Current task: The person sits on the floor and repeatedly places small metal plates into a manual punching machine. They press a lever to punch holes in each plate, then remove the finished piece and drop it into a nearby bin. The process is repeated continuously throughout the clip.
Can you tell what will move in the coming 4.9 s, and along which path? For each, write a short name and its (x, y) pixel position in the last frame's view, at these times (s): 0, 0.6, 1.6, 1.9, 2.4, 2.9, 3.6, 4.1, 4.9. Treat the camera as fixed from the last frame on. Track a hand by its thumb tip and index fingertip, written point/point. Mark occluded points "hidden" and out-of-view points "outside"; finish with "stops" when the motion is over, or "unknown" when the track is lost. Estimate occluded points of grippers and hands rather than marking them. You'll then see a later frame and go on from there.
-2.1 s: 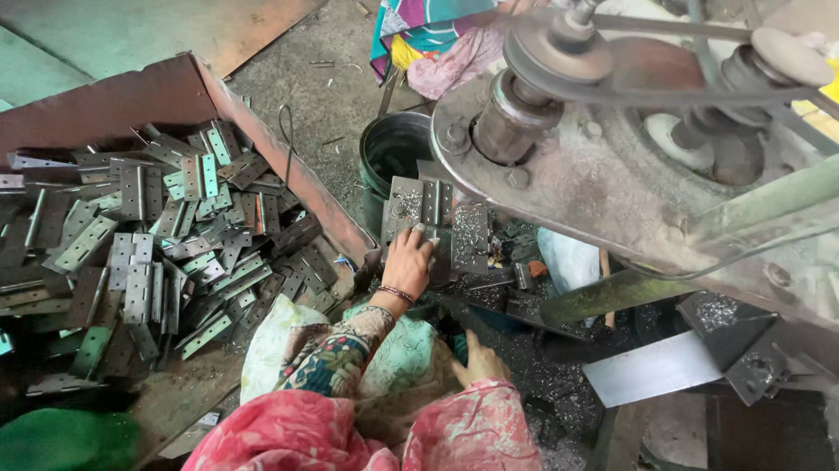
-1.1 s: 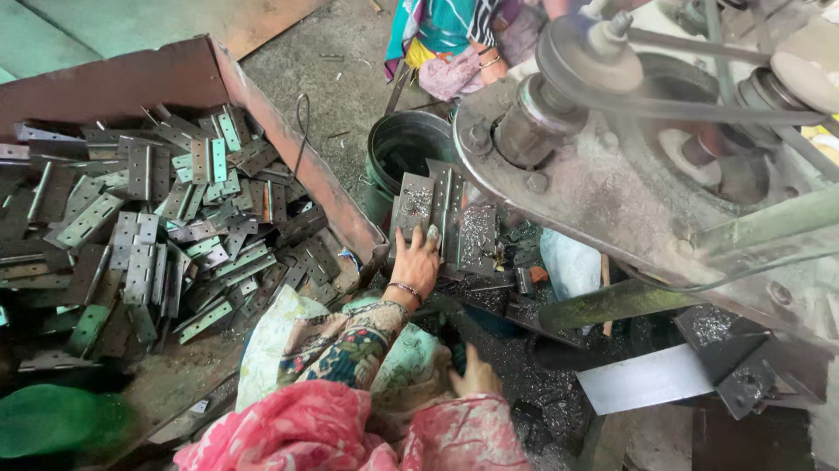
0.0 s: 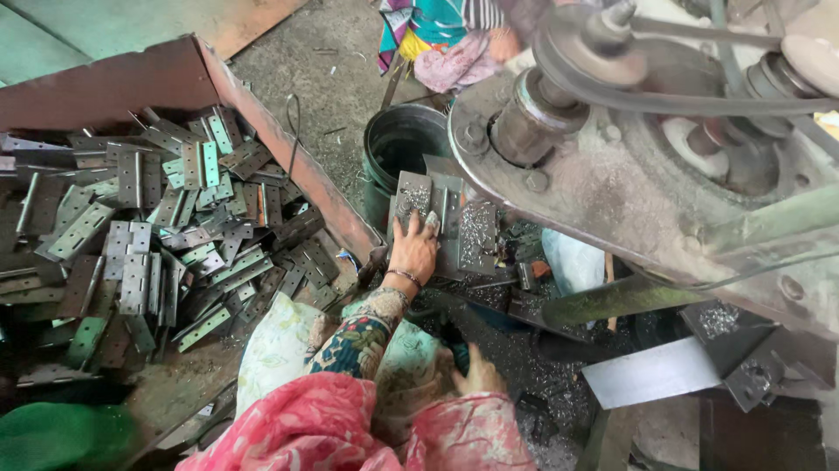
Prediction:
steel butt hinge: (443, 213) (441, 204) (436, 275) (477, 282) (434, 249) (438, 239) (438, 227) (445, 214) (447, 197)
machine lever with teal grip: (460, 356) (454, 360) (469, 326) (461, 327) (445, 329) (450, 366) (451, 365) (457, 365) (475, 345)
left hand: (434, 244)/(431, 229) (434, 236)/(430, 222) (441, 293)/(446, 275) (447, 280)/(448, 267) (425, 283)/(427, 255) (436, 270)/(428, 264) (428, 255)/(428, 239) (434, 248)/(432, 237) (429, 248)/(429, 230)
right hand: (454, 372)/(471, 343) (447, 375)/(465, 346) (460, 333)/(474, 312) (475, 293)/(487, 277) (438, 296)/(438, 272) (445, 380)/(463, 347) (442, 380)/(460, 354) (450, 377)/(467, 350) (460, 361)/(476, 330)

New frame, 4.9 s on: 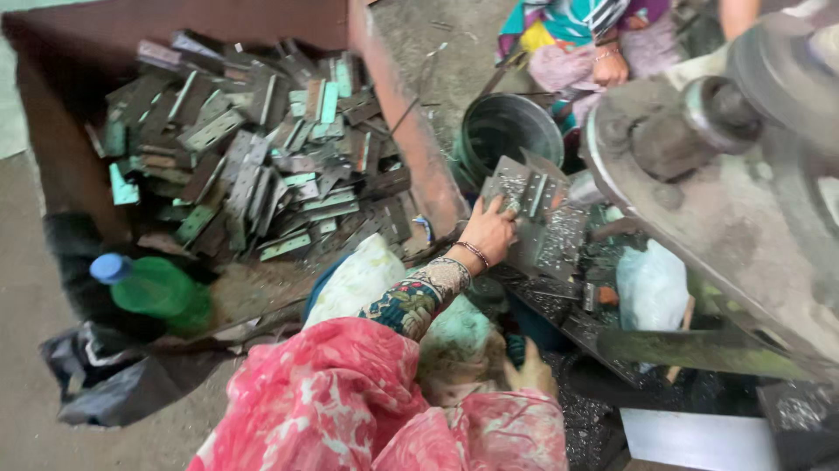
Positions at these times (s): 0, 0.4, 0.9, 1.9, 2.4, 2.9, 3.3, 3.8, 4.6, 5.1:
steel butt hinge: hidden hidden (289, 232) (470, 203) (521, 241) (526, 232) (533, 220) (527, 215) (529, 203) (521, 225)
machine lever with teal grip: (515, 348) (522, 345) (523, 341) (509, 346) (507, 343) (497, 349) (504, 350) (502, 351) (482, 363) (504, 349)
left hand: (507, 240)/(512, 222) (350, 233)/(353, 216) (296, 246)/(298, 234) (469, 220)/(470, 198) (507, 284)/(523, 269) (508, 260)/(526, 243) (512, 249)/(519, 232) (512, 236)/(517, 224) (518, 225)/(515, 222) (510, 252)/(500, 243)
right hand: (496, 357)/(520, 334) (509, 357)/(535, 333) (511, 356)/(538, 333) (496, 358)/(522, 335) (495, 355)/(523, 331) (486, 364)/(513, 341) (488, 368)/(516, 343) (488, 365)/(514, 343) (472, 368)/(499, 349) (491, 362)/(515, 343)

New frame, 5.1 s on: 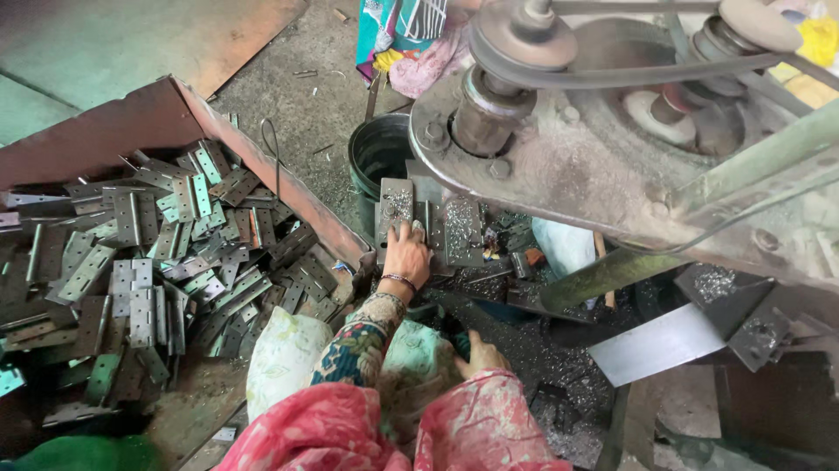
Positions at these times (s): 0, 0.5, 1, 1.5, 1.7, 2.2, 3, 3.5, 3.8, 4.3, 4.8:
steel butt hinge: (427, 226) (429, 265) (460, 258) (430, 244) (431, 239) (429, 235) (431, 226) (434, 222) (433, 214) (431, 208) (433, 197)
machine lever with teal grip: (463, 344) (459, 338) (451, 327) (451, 327) (459, 342) (463, 353) (463, 351) (463, 355) (469, 340) (463, 355) (464, 356)
left hand: (428, 255)/(418, 250) (422, 294)/(421, 281) (429, 258)/(424, 242) (431, 272)/(421, 259) (432, 266)/(423, 259) (425, 258)/(421, 250) (428, 248)/(425, 238) (433, 249)/(429, 237) (429, 251)/(424, 237) (428, 246)/(425, 235) (431, 238)/(428, 230)
right hand: (458, 361)/(474, 333) (454, 348)/(471, 323) (473, 275)/(481, 265) (444, 311)/(451, 283) (456, 367)/(471, 324) (459, 366)/(471, 330) (458, 368)/(473, 337) (454, 361)/(469, 333) (463, 355)/(478, 324) (459, 365)/(474, 335) (452, 369)/(468, 342)

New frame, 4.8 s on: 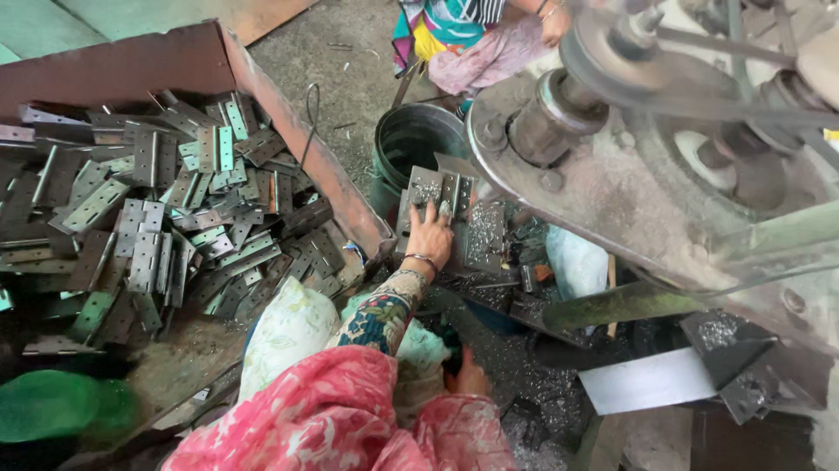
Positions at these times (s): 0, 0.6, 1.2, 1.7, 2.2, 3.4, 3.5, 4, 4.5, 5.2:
steel butt hinge: hidden hidden hidden hidden (279, 268) (333, 227) (374, 222) (441, 241) (442, 230) (449, 218)
machine lever with teal grip: (454, 360) (470, 341) (479, 333) (475, 329) (471, 332) (461, 343) (458, 342) (458, 342) (444, 363) (448, 361)
left hand: (446, 238)/(444, 229) (389, 237)/(387, 212) (200, 288)/(174, 262) (169, 289)/(160, 269) (264, 264)/(269, 245) (336, 219)/(316, 188) (381, 222)/(363, 188) (441, 277)/(453, 256) (440, 258)/(436, 234) (437, 250)/(440, 237)
right hand: (440, 371)/(460, 347) (456, 352)/(479, 324) (470, 349)/(490, 320) (468, 347)/(488, 316) (463, 348)/(483, 318) (452, 357)/(474, 326) (450, 356)/(472, 326) (449, 356)/(470, 325) (438, 372)/(459, 338) (438, 374)/(458, 349)

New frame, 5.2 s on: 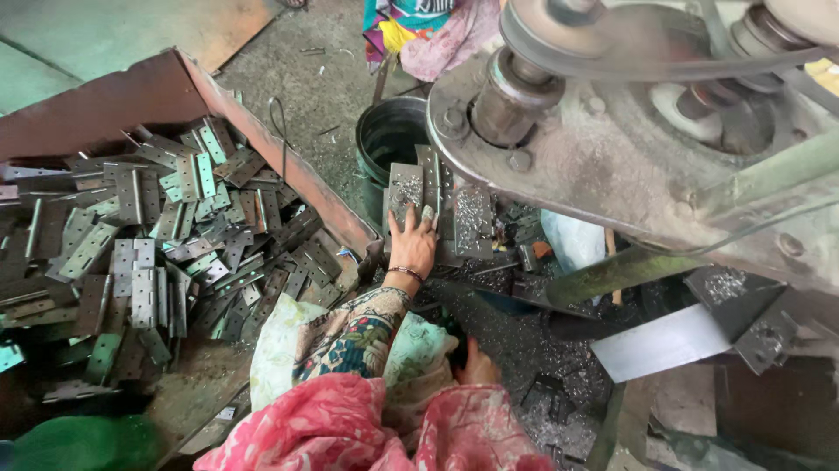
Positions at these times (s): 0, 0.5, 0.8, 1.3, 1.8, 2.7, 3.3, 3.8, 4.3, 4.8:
steel butt hinge: (437, 209) (434, 201) (436, 196) (437, 189) (429, 226) (465, 254) (430, 235) (429, 227) (428, 222) (432, 213)
machine lever with teal grip: (459, 352) (456, 355) (467, 336) (457, 352) (462, 328) (459, 327) (455, 340) (452, 350) stops
left hand: (429, 245)/(430, 230) (427, 221)/(427, 206) (431, 228)/(428, 213) (428, 225)/(426, 217) (423, 258)/(420, 243) (423, 257)/(429, 239) (422, 265)/(422, 243) (428, 259)/(421, 256) (430, 252)/(422, 245) (430, 251)/(426, 244)
right hand: (451, 367)/(467, 339) (450, 362)/(467, 331) (461, 356)/(476, 324) (445, 362)/(464, 338) (454, 344)/(472, 319) (479, 279)/(484, 266) (437, 273)/(435, 254) (450, 362)/(466, 326) (451, 357)/(464, 321) (447, 367)/(464, 339)

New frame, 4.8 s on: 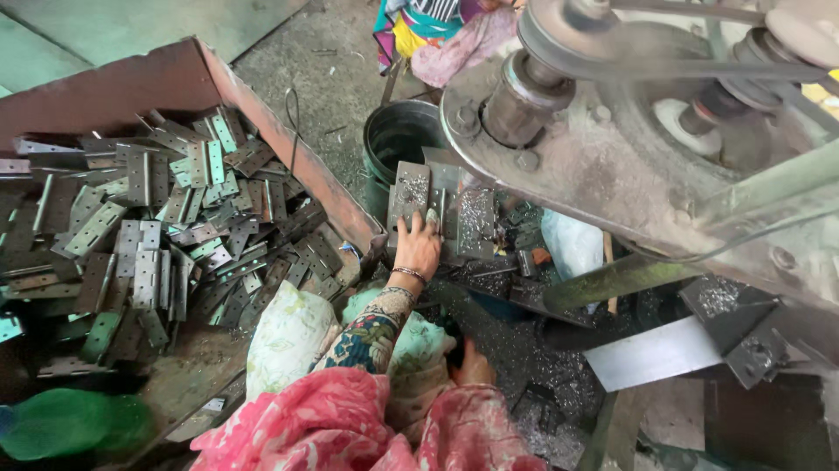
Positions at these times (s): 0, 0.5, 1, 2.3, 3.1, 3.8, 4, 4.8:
steel butt hinge: (440, 213) (442, 202) (445, 185) stops
steel butt hinge: hidden hidden hidden (301, 262) (301, 262) (301, 262) (308, 264) (305, 290)
machine lever with teal grip: (455, 352) (454, 353) (455, 349) (482, 316) stops
left hand: (436, 249)/(432, 243) (435, 229)/(429, 222) (442, 224)/(437, 220) (291, 287)/(290, 272) (296, 274)/(297, 255) (291, 275)/(294, 253) (292, 276)/(295, 253) (291, 299)/(294, 287)
right hand: (444, 365)/(462, 339) (448, 358)/(467, 330) (450, 358)/(467, 329) (475, 331)/(492, 301) stops

